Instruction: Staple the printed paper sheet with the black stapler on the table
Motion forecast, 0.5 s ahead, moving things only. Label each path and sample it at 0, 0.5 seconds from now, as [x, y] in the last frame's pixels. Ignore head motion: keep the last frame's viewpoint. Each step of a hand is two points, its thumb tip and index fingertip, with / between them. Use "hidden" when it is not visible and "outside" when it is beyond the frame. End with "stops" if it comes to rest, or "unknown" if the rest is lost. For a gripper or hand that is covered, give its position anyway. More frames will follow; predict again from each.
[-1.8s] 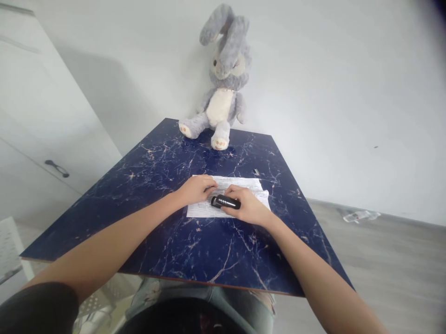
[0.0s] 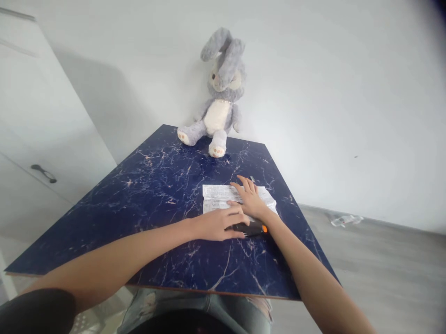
black stapler: [249, 228] [250, 246]
printed paper sheet: [237, 203] [245, 198]
left hand: [244, 238]/[251, 228] [240, 250]/[249, 242]
right hand: [230, 202]/[231, 184] [235, 191]/[240, 175]

